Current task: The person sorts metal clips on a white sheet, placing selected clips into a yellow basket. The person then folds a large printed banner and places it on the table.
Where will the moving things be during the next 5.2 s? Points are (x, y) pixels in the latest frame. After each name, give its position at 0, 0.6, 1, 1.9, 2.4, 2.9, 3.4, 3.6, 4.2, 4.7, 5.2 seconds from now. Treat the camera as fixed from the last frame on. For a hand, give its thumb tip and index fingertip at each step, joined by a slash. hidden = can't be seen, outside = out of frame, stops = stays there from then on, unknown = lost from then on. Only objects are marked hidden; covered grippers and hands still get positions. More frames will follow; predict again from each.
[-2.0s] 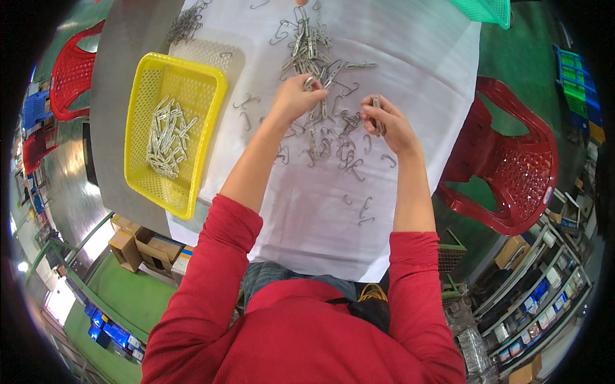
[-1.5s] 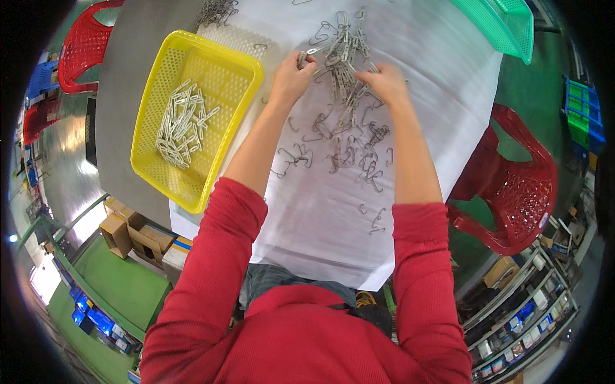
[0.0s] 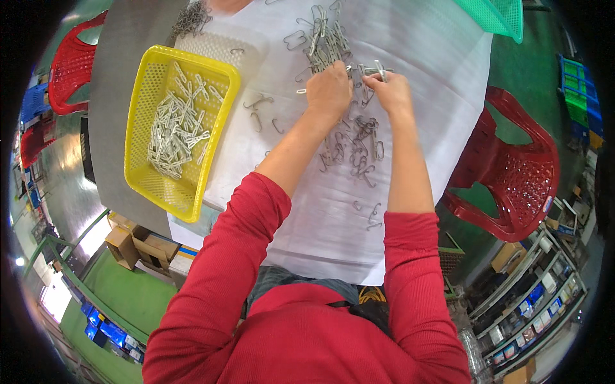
bunch of silver metal clips: (375, 70) (321, 111) hidden hidden hidden hidden hidden hidden hidden hidden hidden
bunch of silver metal clips: hidden hidden hidden (317, 109) (308, 107) (298, 106) (305, 125) (324, 133) (317, 79) (289, 98) (262, 119)
bunch of silver metal clips: hidden hidden hidden (377, 72) (407, 100) (466, 122) (373, 137) (384, 144) (360, 105) (369, 95) (325, 91)
left hand: (349, 81)/(339, 74) (272, 108)/(264, 108) (142, 129)/(133, 120) (318, 106)/(318, 101) (322, 110)/(319, 103) (300, 108)/(305, 103) (315, 134)/(304, 131) (328, 140)/(317, 138) (322, 90)/(328, 86) (341, 112)/(334, 104) (266, 105)/(272, 115)
right hand: (366, 79)/(372, 81) (316, 117)/(320, 120) (214, 90)/(223, 70) (381, 82)/(391, 72) (415, 107)/(417, 102) (477, 109)/(469, 96) (372, 142)/(379, 139) (379, 135)/(378, 136) (353, 110)/(362, 112) (366, 83)/(360, 84) (319, 101)/(327, 98)

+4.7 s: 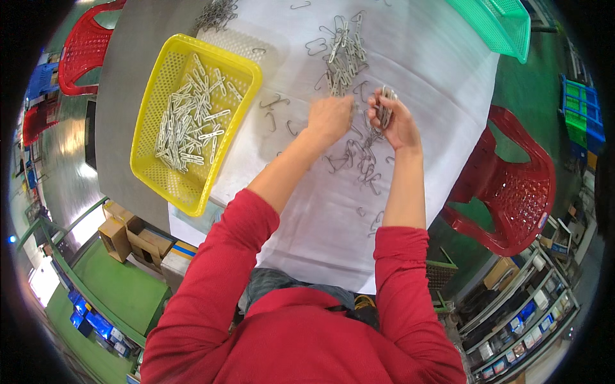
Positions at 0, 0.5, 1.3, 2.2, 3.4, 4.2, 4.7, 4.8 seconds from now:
bunch of silver metal clips: (309, 101) (280, 118) (284, 111) (318, 109) (162, 120) hidden hidden hidden
bunch of silver metal clips: (384, 106) (342, 98) (346, 114) (361, 103) (192, 121) hidden hidden hidden
bunch of silver metal clips: hidden hidden hidden hidden hidden (364, 94) (378, 105) (378, 100)
left hand: (355, 120)/(349, 111) (286, 105)/(291, 115) (292, 105)/(297, 109) (320, 116)/(321, 108) (163, 130)/(156, 122) (315, 176)/(312, 171) (319, 179)/(316, 173) (320, 174)/(317, 171)
right hand: (382, 95)/(376, 94) (335, 107)/(343, 105) (341, 123)/(352, 120) (356, 109)/(367, 106) (209, 127)/(216, 111) (372, 86)/(372, 88) (381, 93)/(379, 94) (384, 87)/(379, 89)

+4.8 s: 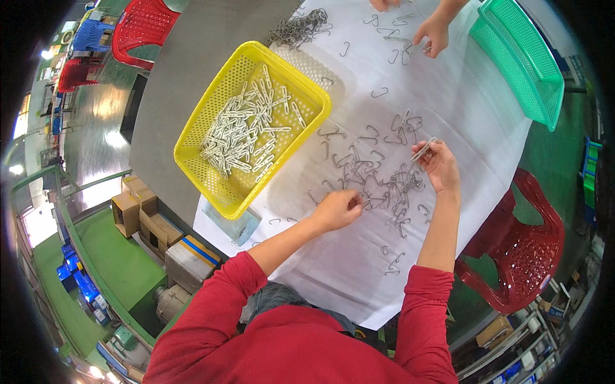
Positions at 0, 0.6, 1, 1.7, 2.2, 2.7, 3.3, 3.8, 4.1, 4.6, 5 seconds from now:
yellow plastic basket: (249, 125) (249, 125) (249, 125) (258, 126) (225, 100) (228, 22) (218, 28) stops
light blue plastic packet: (234, 223) (234, 223) (234, 223) (234, 223) (234, 223) (234, 223) (234, 223) (234, 223) (234, 223) (233, 228) (240, 253)
bunch of silver metal clips: (423, 151) (405, 125) (353, 90) hidden hidden hidden hidden hidden hidden hidden hidden
left hand: (357, 208)/(355, 204) (320, 168)/(323, 170) (256, 158)/(251, 146) (218, 189)/(219, 183) (206, 167)/(211, 161) (211, 62)/(213, 62) (194, 252)/(196, 248) (193, 240)/(197, 237) (213, 199)/(212, 190) (215, 217)/(215, 206) (220, 233)/(222, 225)
right hand: (430, 140)/(425, 141) (411, 116)/(416, 123) (338, 93)/(340, 90) (390, 109)/(400, 110) (324, 143)/(329, 127) (356, 236)/(358, 232) outside (315, 336)/(304, 334) (385, 275)/(401, 273) (315, 182)/(336, 172) (452, 207)/(466, 211)

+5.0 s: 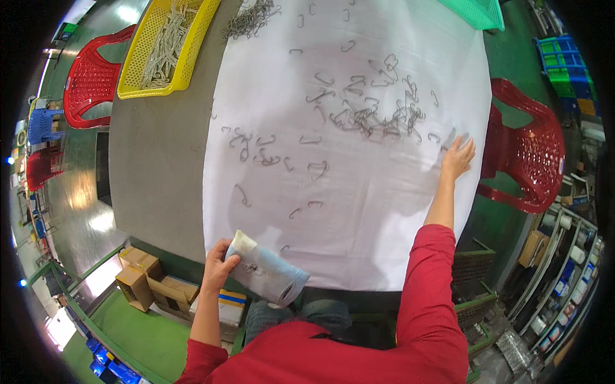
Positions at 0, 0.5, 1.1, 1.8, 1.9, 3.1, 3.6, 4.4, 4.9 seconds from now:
light blue plastic packet: (268, 269) (282, 253) (382, 240) stops
pile of dark metal hooks: (375, 106) (282, 144) (275, 166) (275, 166) (275, 166) (216, 154) (140, 176) stops
left hand: (237, 257)/(236, 247) (260, 238)/(259, 231) (216, 157)/(213, 145) (171, 142)/(159, 136) (173, 139)/(160, 133) (181, 141)/(184, 124) (111, 181)/(112, 172) (125, 230)/(125, 221) (186, 221)/(190, 211)
right hand: (452, 132)/(465, 132) (278, 131)/(277, 106) (301, 87)/(299, 64) (331, 15)/(342, 6) (306, 23)/(312, 10) (238, 134)/(244, 117) (272, 177)/(293, 162) (229, 183)/(244, 171) (302, 188)/(327, 168)

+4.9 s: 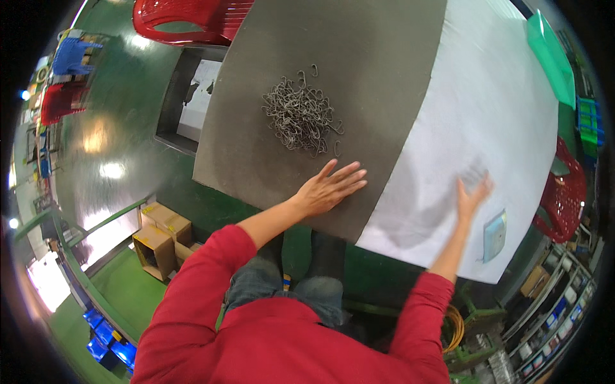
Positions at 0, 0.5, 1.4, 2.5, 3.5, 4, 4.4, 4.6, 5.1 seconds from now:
green plastic basket: (553, 58) (553, 58) (553, 58) (553, 58) (553, 58) (553, 58) (550, 57) (554, 65) outside
light blue plastic packet: (494, 236) (493, 235) (486, 231) (232, 111) (262, 174) stops
pile of dark metal hooks: (300, 114) (276, 107) (202, 113) (202, 113) hidden hidden hidden hidden hidden
left hand: (342, 188)/(363, 177) (311, 95)/(315, 72) (237, 127)/(241, 104) (244, 123)/(232, 126) (358, 157)/(360, 143) (423, 143)/(417, 121) (430, 152)/(421, 129) (430, 153)/(421, 130) (437, 155)/(427, 130)
right hand: (459, 183)/(486, 173) (485, 224)/(504, 202) (479, 238)/(494, 215) (372, 270)/(385, 258) (456, 263)/(457, 254) (543, 147)/(542, 144) (554, 82)/(557, 74) (546, 82)/(544, 75) (466, 17)/(460, 6)

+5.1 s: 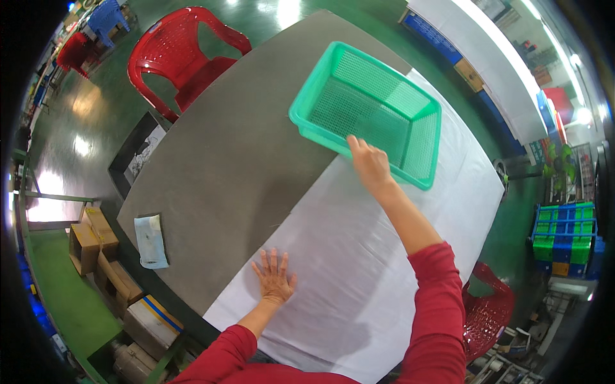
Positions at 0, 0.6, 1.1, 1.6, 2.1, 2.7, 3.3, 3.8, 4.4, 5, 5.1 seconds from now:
green plastic basket: (368, 113) (351, 45) (351, 45) (351, 45) (351, 45) (351, 45) (351, 45) (351, 45) (351, 45) (351, 45) hidden
large printed banner with white back: (384, 235) (384, 235) (385, 280) (392, 346) (398, 364) (397, 379) outside outside (388, 375) outside outside
left hand: (294, 276)/(286, 254) (298, 274)/(289, 253) (228, 290)/(219, 281) outside outside (394, 380)/(405, 376) outside outside outside unknown
right hand: (361, 153)/(355, 141) (321, 234)/(308, 213) outside outside outside outside unknown

